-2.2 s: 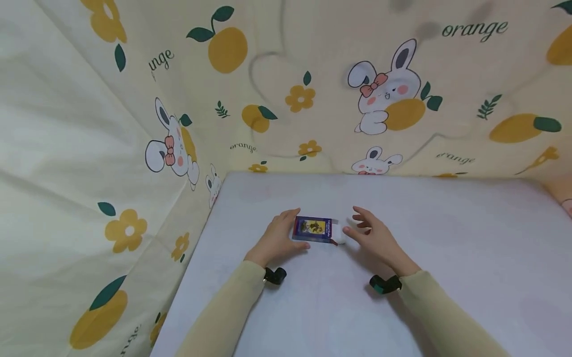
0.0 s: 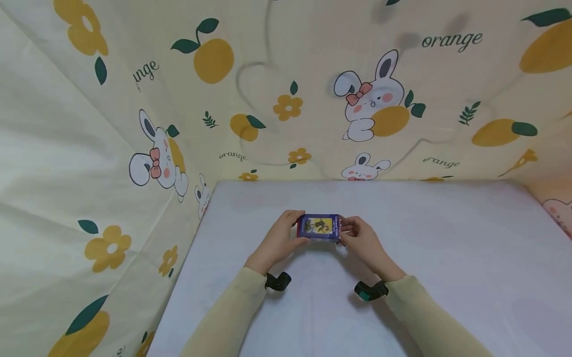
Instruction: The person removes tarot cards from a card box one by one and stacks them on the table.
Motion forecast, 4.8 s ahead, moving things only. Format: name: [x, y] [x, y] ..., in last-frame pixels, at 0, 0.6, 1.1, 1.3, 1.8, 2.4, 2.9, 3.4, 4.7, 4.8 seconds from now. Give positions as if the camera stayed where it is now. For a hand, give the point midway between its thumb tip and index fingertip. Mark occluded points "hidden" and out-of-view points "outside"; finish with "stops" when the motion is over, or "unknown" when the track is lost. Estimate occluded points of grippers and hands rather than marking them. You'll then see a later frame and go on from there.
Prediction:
purple tarot card box: [319, 226] [319, 226] [324, 226] [327, 226] [331, 227] [331, 229] [328, 227] [324, 224] [313, 218] [314, 219]
right hand: [344, 228] [346, 228] [350, 228] [351, 228] [354, 228] [357, 233] [354, 233] [355, 223] [361, 218] [361, 219]

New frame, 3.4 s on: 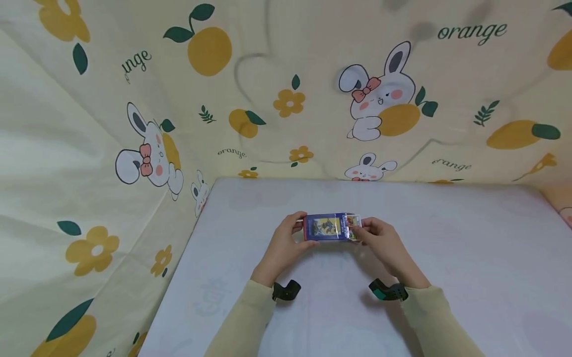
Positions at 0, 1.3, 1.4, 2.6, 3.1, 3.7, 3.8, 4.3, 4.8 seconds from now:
purple tarot card box: [325, 227] [314, 221] [314, 221] [314, 222] [316, 224] [314, 223] [314, 223] [318, 223] [323, 225]
yellow tarot card: [354, 226] [355, 228] [356, 228] [374, 229] [377, 232] [374, 233] stops
left hand: [317, 228] [307, 222] [307, 222] [306, 223] [307, 224] [306, 223] [305, 223] [308, 224] [315, 226]
right hand: [358, 227] [364, 222] [365, 222] [386, 229] [388, 238] [387, 242] [387, 241] [387, 215] [376, 214]

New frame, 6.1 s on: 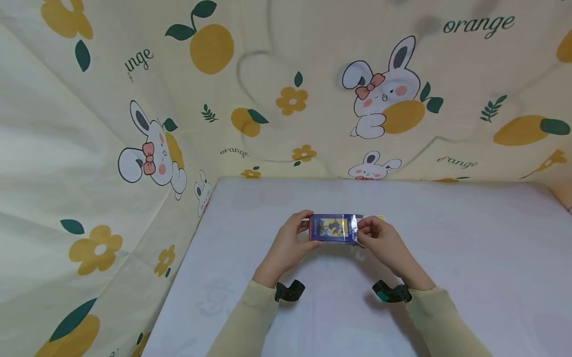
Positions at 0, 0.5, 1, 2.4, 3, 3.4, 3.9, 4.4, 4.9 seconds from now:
purple tarot card box: [333, 228] [332, 228] [330, 227] [321, 219] stops
tarot card with figure and green bush: hidden hidden [357, 226] [361, 223] [365, 228] [374, 222] [380, 219] [380, 227] [382, 231]
left hand: [323, 227] [323, 227] [321, 227] [313, 220] stops
right hand: [361, 232] [361, 230] [361, 228] [374, 216] [376, 221] [392, 217] [397, 220] [396, 228] [397, 238]

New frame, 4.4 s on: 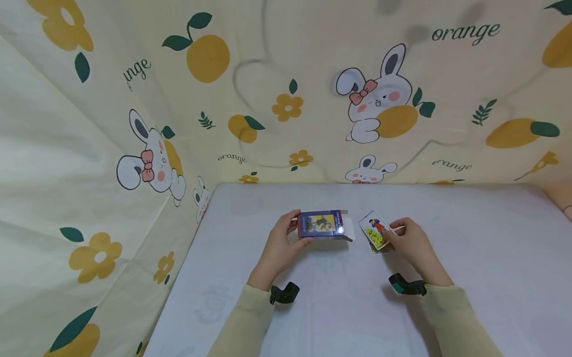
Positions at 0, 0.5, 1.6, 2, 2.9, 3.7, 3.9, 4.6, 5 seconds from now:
purple tarot card box: [321, 223] [321, 223] [320, 222] [321, 223] [319, 222] [319, 223] [321, 224] [326, 229] [329, 232]
tarot card with figure and green bush: [376, 230] [378, 233] [376, 236] [376, 236] [372, 236] [371, 242] stops
right hand: [392, 230] [394, 241] [394, 248] [393, 249] [388, 250] [381, 232] [378, 224] [364, 228] [359, 230]

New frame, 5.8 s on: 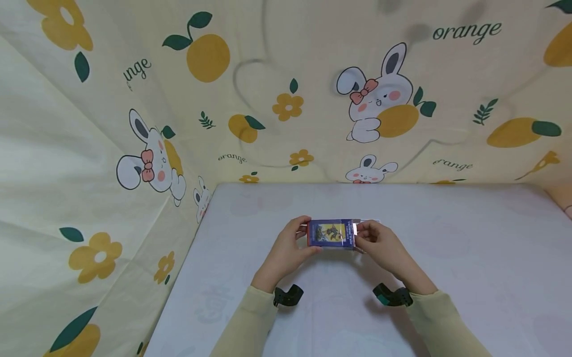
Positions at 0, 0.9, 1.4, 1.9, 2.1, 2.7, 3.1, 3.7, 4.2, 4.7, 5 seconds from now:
purple tarot card box: [332, 233] [328, 230] [322, 224] [318, 221] stops
white tarot card with red and yellow figure: hidden [355, 226] [356, 226] [358, 222] [358, 221] [358, 220] [358, 222] [356, 225] [370, 219] [374, 227] [372, 230]
left hand: [322, 233] [319, 231] [313, 226] [310, 223] stops
right hand: [359, 235] [360, 230] [371, 220] [377, 214] [377, 213] [373, 214] [370, 220] [367, 224] [381, 220] [384, 229] [384, 231]

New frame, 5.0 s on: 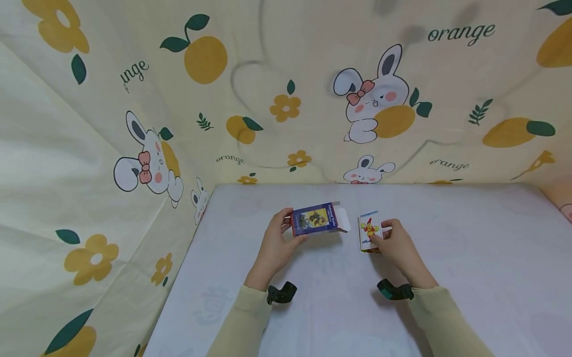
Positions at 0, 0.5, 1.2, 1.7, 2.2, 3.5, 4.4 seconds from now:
purple tarot card box: [315, 219] [314, 219] [314, 219] [314, 219] [316, 220] [330, 234] [337, 235]
right hand: [381, 232] [382, 234] [386, 238] [387, 239] [383, 235] [362, 226] [365, 234]

